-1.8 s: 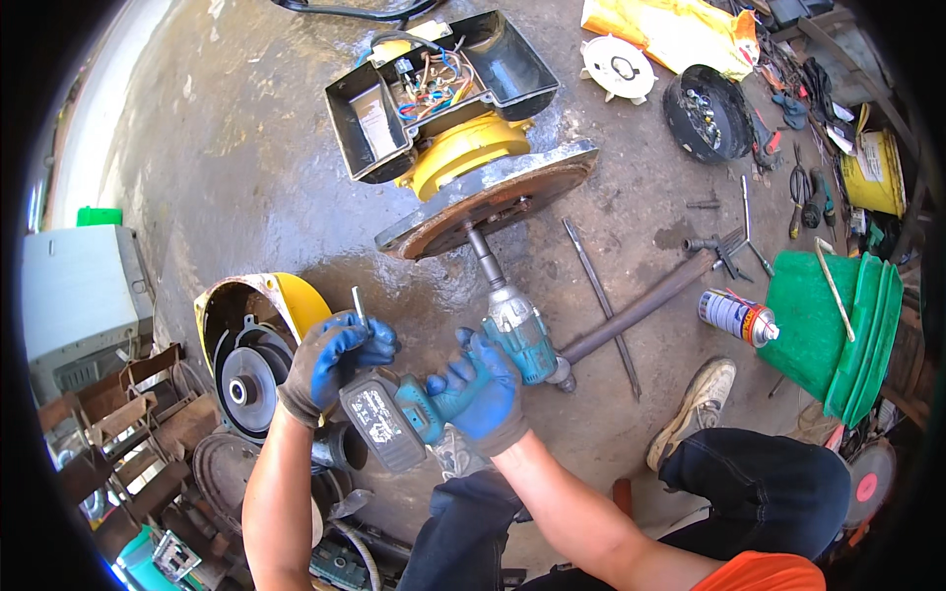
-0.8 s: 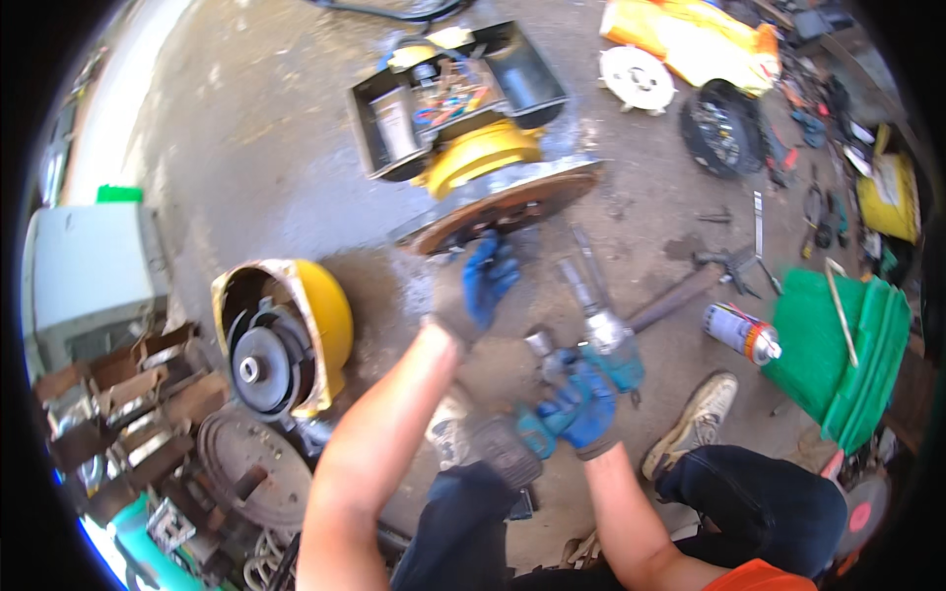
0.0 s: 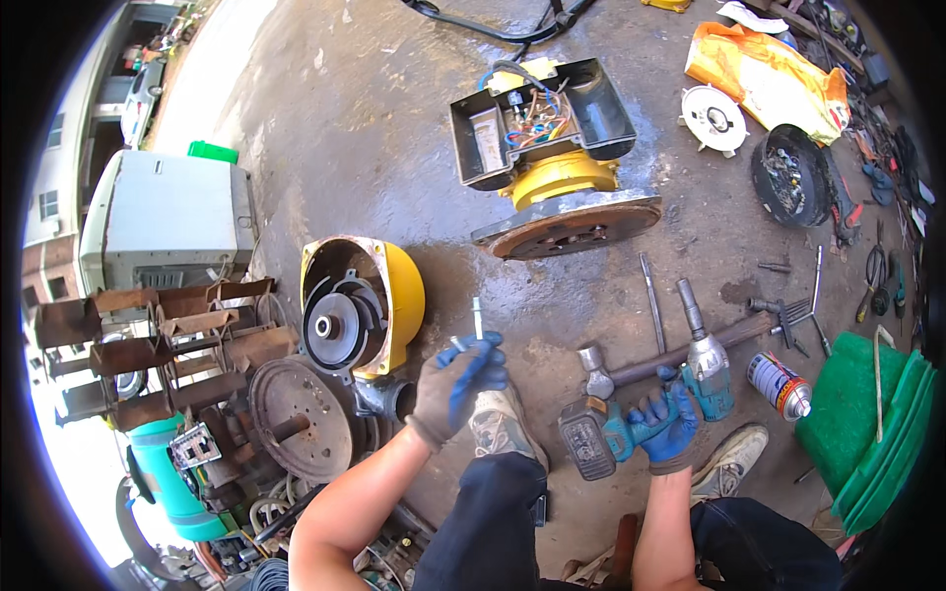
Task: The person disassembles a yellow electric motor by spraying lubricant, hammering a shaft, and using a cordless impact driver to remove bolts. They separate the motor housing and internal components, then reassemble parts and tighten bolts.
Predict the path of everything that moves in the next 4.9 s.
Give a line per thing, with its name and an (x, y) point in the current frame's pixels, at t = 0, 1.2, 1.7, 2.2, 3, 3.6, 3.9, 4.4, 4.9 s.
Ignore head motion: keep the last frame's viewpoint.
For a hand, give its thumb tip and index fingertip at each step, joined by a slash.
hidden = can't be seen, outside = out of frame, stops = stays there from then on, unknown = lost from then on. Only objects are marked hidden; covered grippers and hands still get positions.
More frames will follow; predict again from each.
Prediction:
teal cordless impact driver: (677, 402) (657, 398) (656, 400) (659, 399) (637, 389) (569, 363) (549, 356) stops
steel bolt: (477, 319) (377, 361) (385, 385) (404, 366) (444, 363) (456, 361) stops
steel bolt: (458, 344) (367, 373) hidden hidden hidden hidden hidden hidden hidden
left hand: (480, 348)/(497, 342) (380, 379)/(386, 380) (398, 396)/(400, 374) (414, 392)/(431, 372) (452, 375)/(456, 377) (497, 295)/(500, 291) (563, 258)/(553, 285) (559, 255)/(560, 274) (561, 268)/(566, 285)
right hand: (681, 386)/(663, 369) (662, 385)/(645, 372) (653, 388)/(638, 374) (657, 386)/(641, 373) (635, 378)/(613, 363) (557, 351)/(536, 335) (511, 351)/(500, 345) (516, 350)/(502, 349) (513, 356)/(501, 358)

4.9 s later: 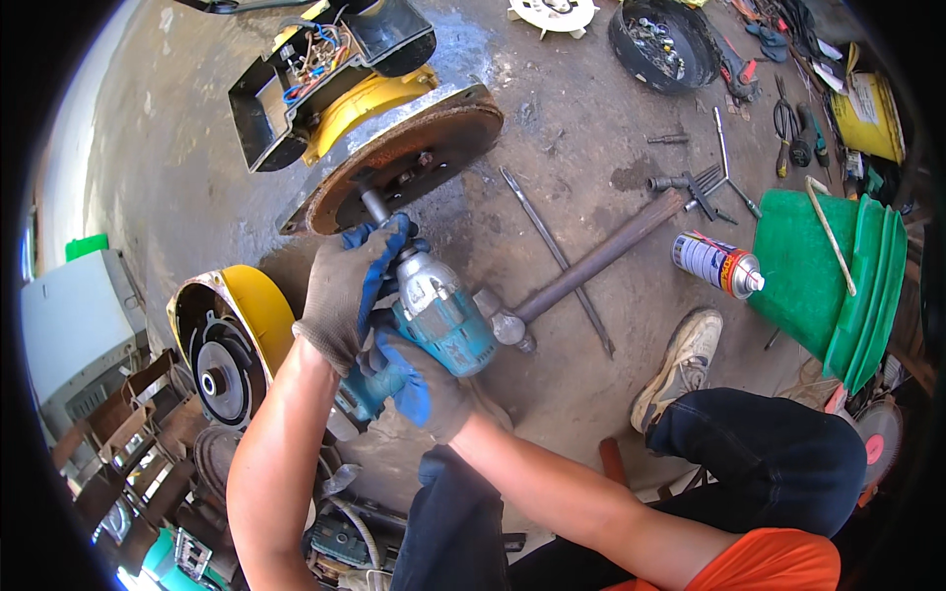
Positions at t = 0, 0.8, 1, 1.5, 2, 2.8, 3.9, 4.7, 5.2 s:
teal cordless impact driver: (426, 325) (532, 349) (609, 333) (645, 332) (644, 330) (643, 328) stops
steel bolt: hidden (363, 193) (358, 190) (353, 195) (346, 195) (350, 204) (366, 205) (345, 392) hidden
left hand: (396, 221)/(414, 238) (369, 194)/(378, 190) (364, 200)/(382, 197) (352, 209)/(370, 204) (339, 220)/(360, 201) (347, 229)/(366, 213) (364, 224)/(382, 215) (360, 396)/(358, 395) (386, 305)/(389, 299)
right hand: (389, 339)/(378, 346) (520, 346)/(485, 322) (591, 332)/(562, 303) (636, 326)/(605, 298) unknown

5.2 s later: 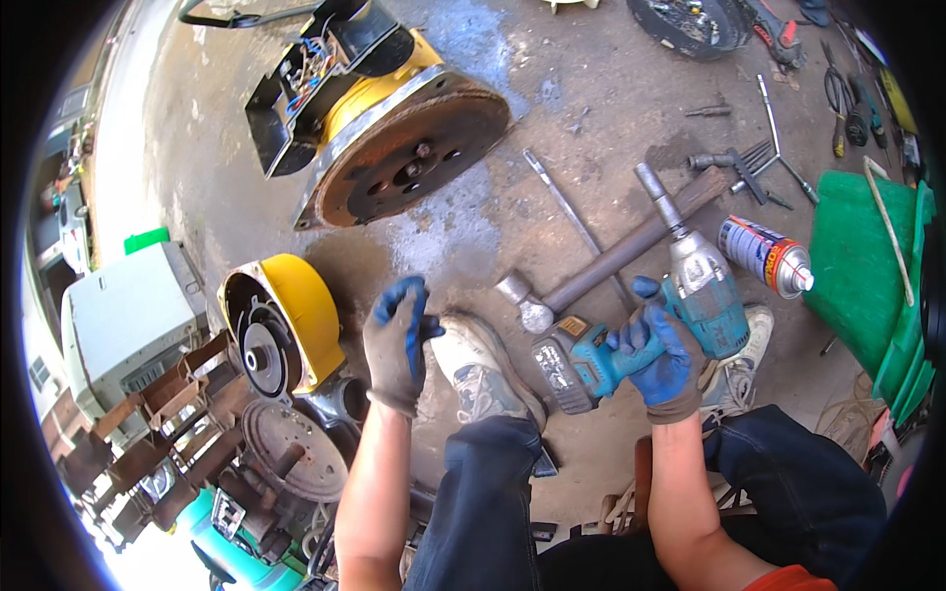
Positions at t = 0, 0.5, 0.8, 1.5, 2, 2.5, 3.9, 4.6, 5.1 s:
teal cordless impact driver: (674, 319) (696, 309) (703, 305) (699, 308) (733, 321) (842, 392) (823, 322) (884, 342) hidden
steel bolt: hidden (422, 147) (420, 151) (418, 151) (405, 290) (396, 377) (413, 368) stops
left hand: (413, 290)/(418, 284) (423, 147)/(437, 147) (422, 172)/(442, 155) (416, 174)/(442, 166) (405, 315)/(413, 310) (406, 378)/(407, 379) (419, 421)/(413, 410) (253, 197)/(264, 183) (500, 305)/(497, 277)
right hand: (660, 310)/(638, 283) (672, 304)/(648, 278) (676, 303)/(651, 278) (673, 310)/(646, 283) (681, 342)/(674, 306) (759, 358)/(758, 293) (798, 316)/(812, 299) (661, 274)/(647, 220) (569, 226)/(610, 209)

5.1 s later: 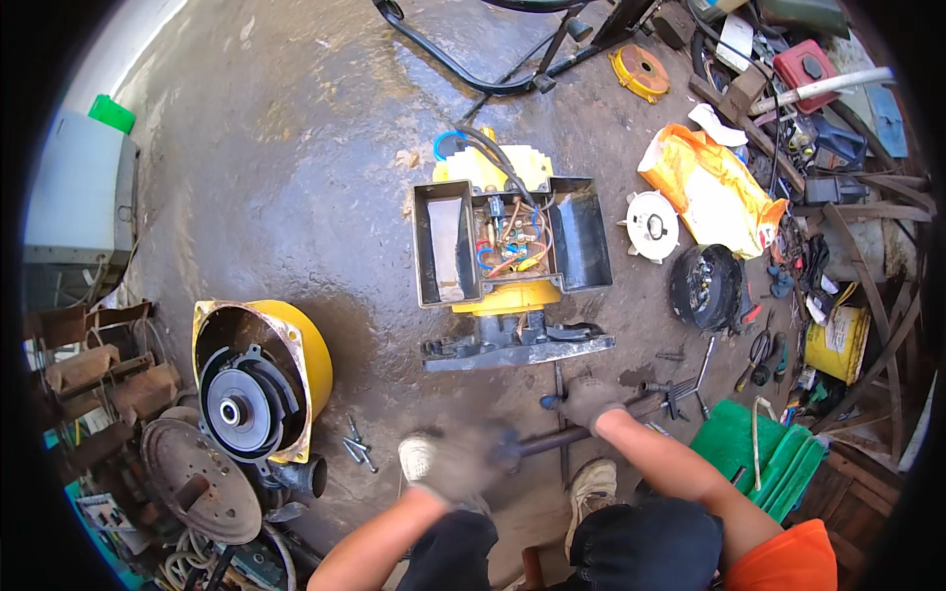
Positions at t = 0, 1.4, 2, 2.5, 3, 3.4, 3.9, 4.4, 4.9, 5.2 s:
ball-peen hammer: (562, 436) (574, 435) (893, 333) hidden hidden hidden hidden hidden hidden hidden
long steel chisel: (562, 421) (252, 451) (890, 255) (801, 417) (767, 433) (763, 456) (726, 446) (712, 430) (869, 470) (829, 410)
left hand: (500, 448)/(502, 428) (343, 459)/(403, 233) (777, 350)/(724, 369) (792, 428)/(737, 415) (765, 450)/(730, 407) (773, 466)/(762, 425) (707, 456)/(699, 431) (715, 435)/(726, 401) (798, 488)/(766, 434) (769, 455)/(742, 405)
right hand: (550, 400)/(575, 394) (536, 455)/(529, 435) (867, 380)/(887, 318) unknown

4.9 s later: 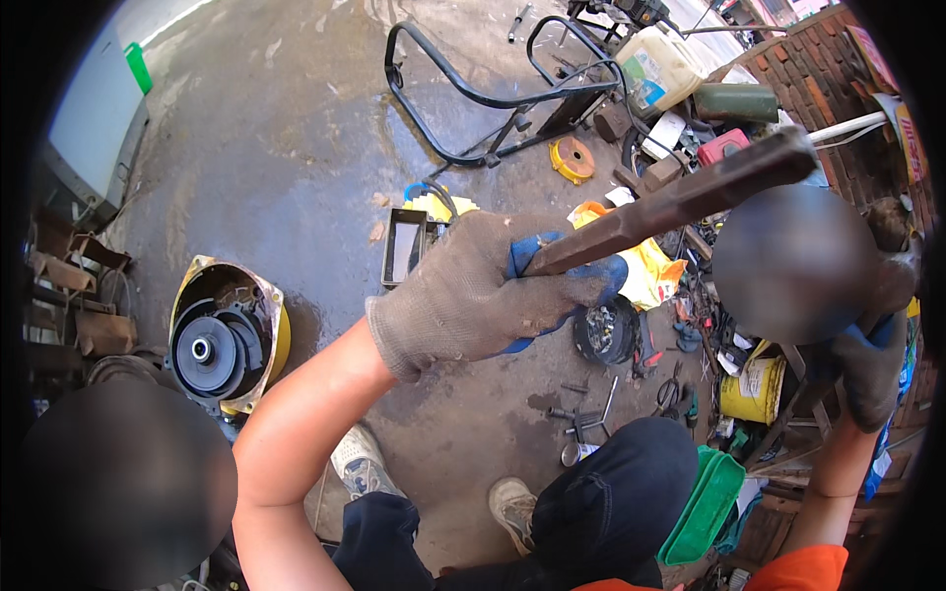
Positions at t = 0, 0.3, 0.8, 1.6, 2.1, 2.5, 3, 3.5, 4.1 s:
ball-peen hammer: (872, 303) (873, 306) (884, 311) (802, 244) (849, 300) (854, 305) (856, 296) hidden (702, 328)
long steel chisel: (606, 236) (600, 250) (590, 266) (549, 263) (574, 245) (578, 271) (578, 280) (589, 295) (263, 259)
left hand: (595, 285)/(576, 276) (591, 302)/(574, 289) (594, 300)/(579, 300) (574, 293)/(568, 290) (572, 294)/(553, 287) (583, 310)/(559, 307) (579, 317)/(564, 316) (590, 324)/(590, 311) (330, 265)/(323, 320)
right hand: (832, 325)/(843, 273) (825, 335)/(841, 290) (838, 328)/(858, 283) (848, 322)/(858, 203) (842, 338)/(854, 301) (836, 372)/(852, 319) (843, 347)/(859, 309) unknown

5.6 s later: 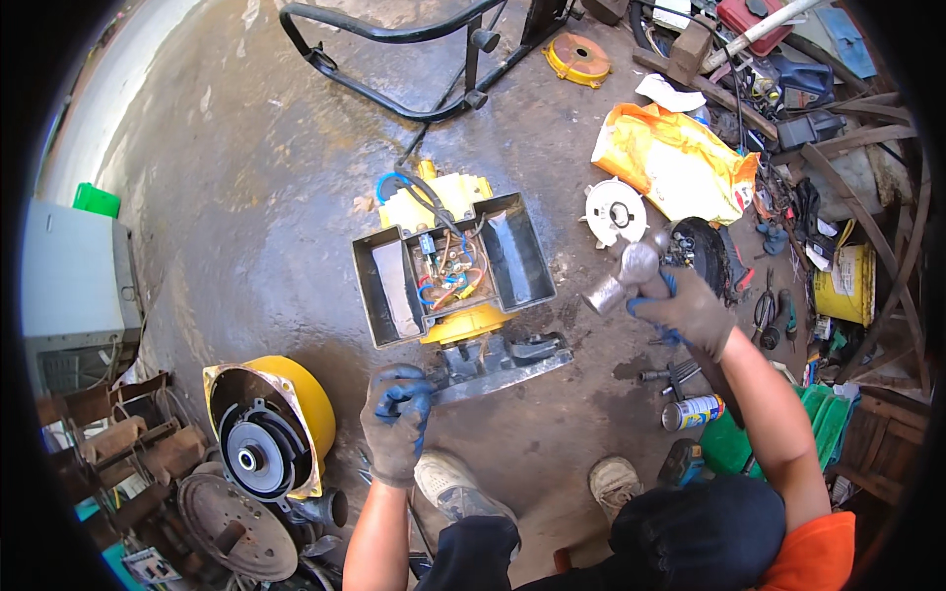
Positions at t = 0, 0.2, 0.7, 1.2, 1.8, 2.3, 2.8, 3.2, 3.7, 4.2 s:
ball-peen hammer: (662, 295) (622, 318) (604, 311) stops
rusty metal flange plate: (495, 372) (492, 374) (485, 374) (478, 368) (477, 369) (477, 372) (469, 355) (474, 373) (480, 406) (506, 454)
yellow electric motor: (451, 266) (451, 266) (451, 266) (451, 266) (451, 266) (467, 261) (458, 238) (452, 241) (447, 230) (440, 231)
left hand: (425, 403)/(423, 389) (417, 406)/(423, 382) (415, 394)/(424, 365) (418, 390)/(414, 386) (415, 337)/(439, 243) (409, 335)/(434, 240) (394, 306)/(428, 204) (391, 304)/(427, 200) (387, 300)/(422, 198) (381, 287)/(419, 178)
right hand: (637, 308)/(641, 299) (605, 332)/(613, 322) (556, 368)/(545, 320) (547, 369)/(541, 337) (547, 372)/(534, 340) (535, 377)/(511, 346) (542, 363)/(523, 337) (548, 373)/(525, 347) (558, 405)/(532, 371) (578, 449)/(551, 427)

